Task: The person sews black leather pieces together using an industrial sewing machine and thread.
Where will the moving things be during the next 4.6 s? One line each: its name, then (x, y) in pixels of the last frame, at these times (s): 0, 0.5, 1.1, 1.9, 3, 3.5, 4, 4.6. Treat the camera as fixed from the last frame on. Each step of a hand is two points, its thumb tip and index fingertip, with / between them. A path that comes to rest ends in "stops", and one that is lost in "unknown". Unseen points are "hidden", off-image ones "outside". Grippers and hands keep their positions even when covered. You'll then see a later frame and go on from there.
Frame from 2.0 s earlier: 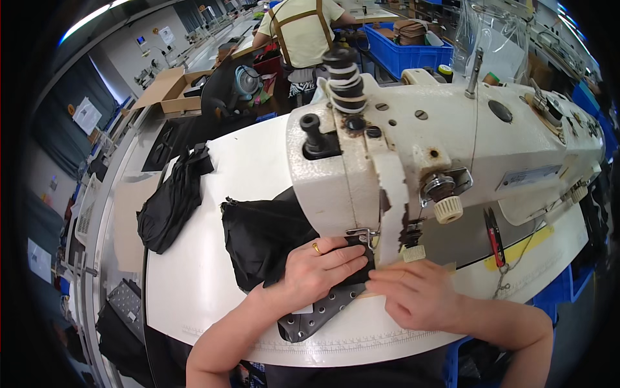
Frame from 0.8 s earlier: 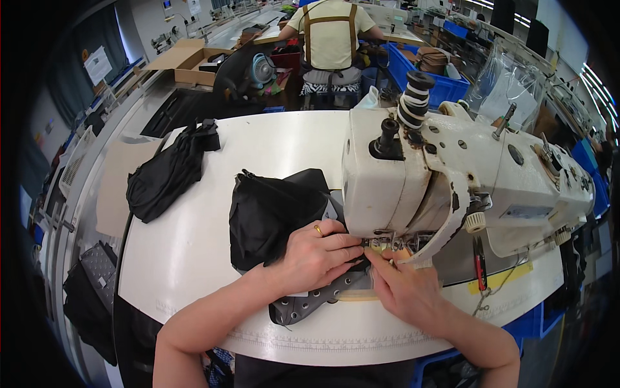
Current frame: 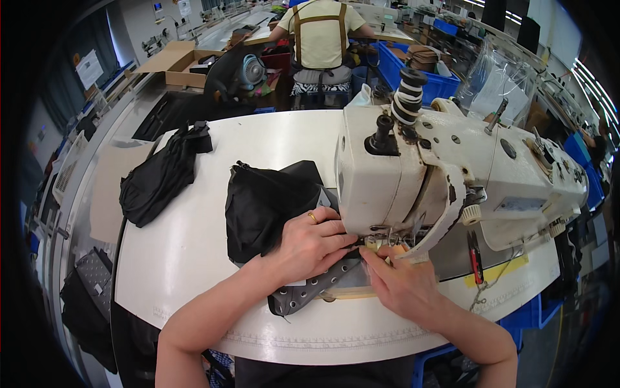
black and gray eyelet piece with black lining: (278, 221) (287, 219) (292, 211) (242, 311) (245, 326) (248, 323) (238, 321) (235, 353)
left hand: (343, 250)/(353, 238) (352, 249)/(357, 235) (354, 247)/(361, 233) (208, 293)/(229, 289) (261, 374)/(244, 359) outside/(257, 361) (255, 380)/(253, 375) (227, 306)/(215, 300)
right hand: (374, 268)/(368, 251) (378, 274)/(368, 256) (381, 283)/(366, 275) (271, 351)/(257, 353) outside/(275, 385) (325, 377)/(310, 375) outside (219, 306)/(222, 289)

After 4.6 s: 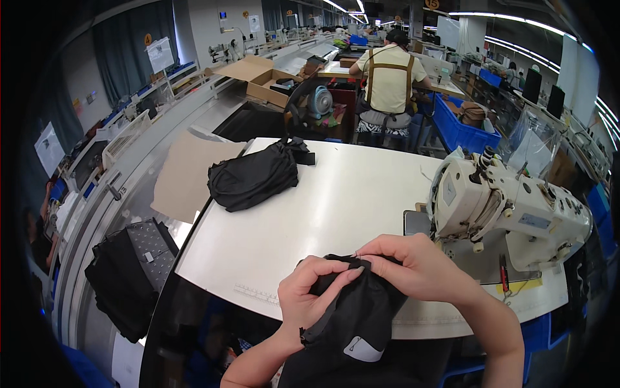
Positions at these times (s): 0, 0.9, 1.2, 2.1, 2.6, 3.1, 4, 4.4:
black and gray eyelet piece with black lining: (354, 310) (333, 266) (369, 281) (365, 253) (364, 259) (366, 257) (364, 248) (364, 243)
left hand: (351, 274)/(345, 267) (357, 219)/(366, 217) (436, 263)/(443, 251) (415, 276)/(417, 256) (414, 268)/(419, 257) (406, 277)/(422, 261) (410, 264)/(423, 255) (410, 262)/(424, 253)
right hand: (366, 263)/(359, 256) (381, 257)/(370, 262) (407, 271)/(404, 265) (428, 278)/(434, 269) (432, 295)/(428, 280) (428, 296)/(426, 282) (432, 273)/(433, 258) (435, 271)/(435, 256)

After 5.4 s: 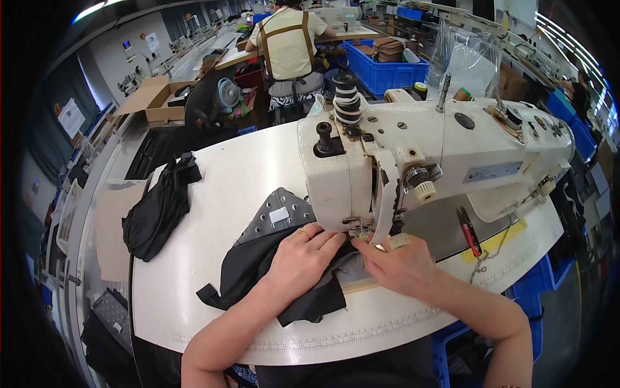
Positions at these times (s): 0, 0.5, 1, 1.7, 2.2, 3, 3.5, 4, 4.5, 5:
black and gray eyelet piece with black lining: (271, 254) (265, 250) (276, 258) (111, 346) (113, 352) stops
gray leather eyelet piece with black trim: hidden hidden hidden hidden (81, 306) (284, 288) (283, 315) (236, 355) outside outside
left hand: (329, 254)/(339, 236) (327, 246)/(335, 233) (338, 243)/(315, 233) (118, 318)/(110, 323) (95, 307)/(76, 285) (243, 339)/(237, 312) (238, 359)/(227, 355) (202, 384)/(224, 339) outside/(250, 383) outside/(270, 383)
right hand: (371, 257)/(362, 240) (369, 264)/(353, 250) (380, 267)/(369, 246) (458, 307)/(451, 282) (458, 336)/(448, 321) (300, 338)/(290, 347) outside/(298, 379) outside/(292, 327) outside/(265, 341) outside/(284, 362)

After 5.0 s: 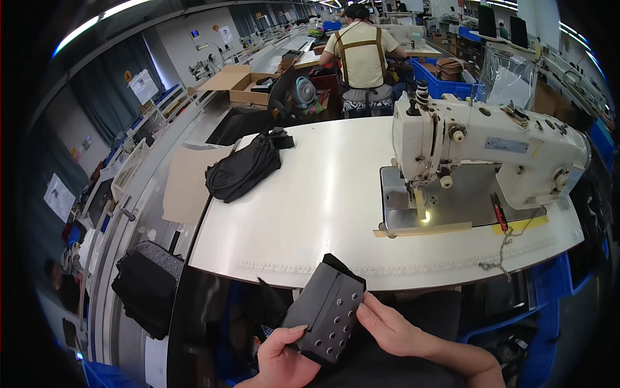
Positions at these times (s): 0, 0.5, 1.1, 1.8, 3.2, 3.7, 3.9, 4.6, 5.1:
gray leather eyelet piece with black trim: (325, 312) (350, 313) (371, 335) (373, 335) (368, 340) (371, 339) (371, 339) (373, 338) (367, 338)
left hand: (291, 329)/(325, 305) (303, 360)/(314, 355) (355, 333)/(356, 321) (371, 330)/(374, 316) (366, 337)/(369, 321) (369, 336)/(372, 323) (369, 335)/(372, 322) (368, 336)/(371, 323) (359, 336)/(363, 325)
right hand: (356, 313)/(344, 287) (374, 303)/(377, 304) (391, 322)/(380, 305) (390, 323)/(386, 312) (392, 332)/(390, 323) (391, 332)/(391, 322) (391, 330)/(393, 321) (390, 331)/(382, 322) (384, 331)/(374, 319)

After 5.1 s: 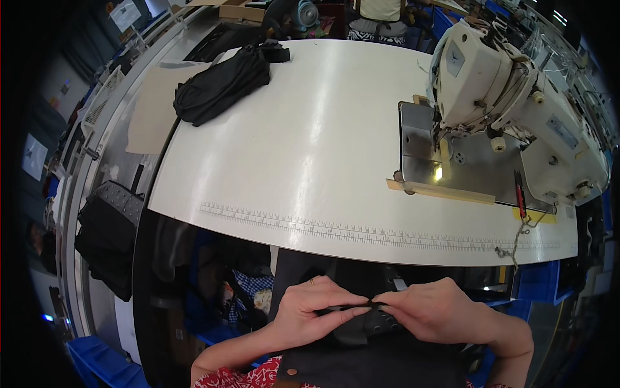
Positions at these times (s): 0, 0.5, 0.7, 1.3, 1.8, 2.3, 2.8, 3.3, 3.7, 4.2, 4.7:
gray leather eyelet piece with black trim: (366, 320) (245, 247) (313, 172) (375, 157) (379, 134) (372, 153) stops
left hand: (355, 314)/(362, 301) (245, 196)/(260, 179) (372, 149)/(379, 143) (422, 143)/(437, 127) (439, 186)/(450, 175) (413, 173)/(425, 159) (425, 175)/(433, 158) (424, 178)/(433, 160) (420, 176)/(434, 158) (424, 174)/(434, 159) (416, 177)/(426, 168)
right hand: (389, 314)/(380, 300) (292, 257)/(291, 255) (379, 197)/(366, 205) (426, 181)/(418, 205) (426, 181)/(424, 208) (422, 182)/(432, 218) (427, 185)/(441, 217) unknown

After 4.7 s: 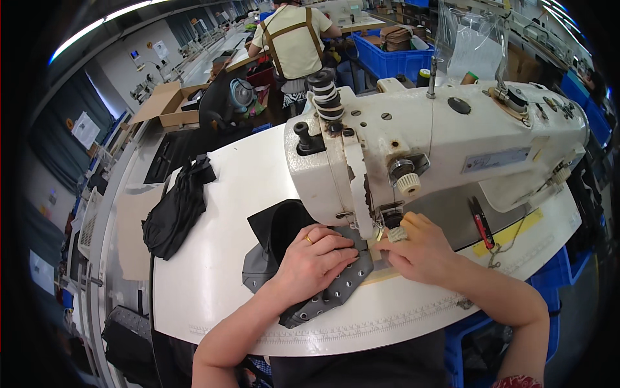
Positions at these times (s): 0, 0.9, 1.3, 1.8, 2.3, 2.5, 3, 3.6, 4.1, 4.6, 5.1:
gray leather eyelet piece with black trim: (300, 260) (300, 277) (301, 283) (302, 272) (301, 259) (301, 255) (298, 243) (298, 236) (296, 228) (296, 221) (292, 220)
left hand: (349, 262)/(355, 252) (338, 265)/(356, 251) (337, 268)/(352, 257) (342, 264)/(352, 253) (349, 265)/(356, 253) (349, 262)/(356, 250) (344, 246)/(352, 235) (341, 239)/(349, 230) (346, 269)/(349, 247) unknown
right hand: (393, 252)/(382, 246) (386, 271)/(365, 262) (383, 275)/(367, 264) (389, 270)/(376, 263) (394, 260)/(372, 252) (399, 255)/(374, 248) (394, 246)/(370, 235) (391, 249)/(369, 240) (384, 251)/(365, 242) (390, 249)/(366, 240) (388, 250)/(370, 240)

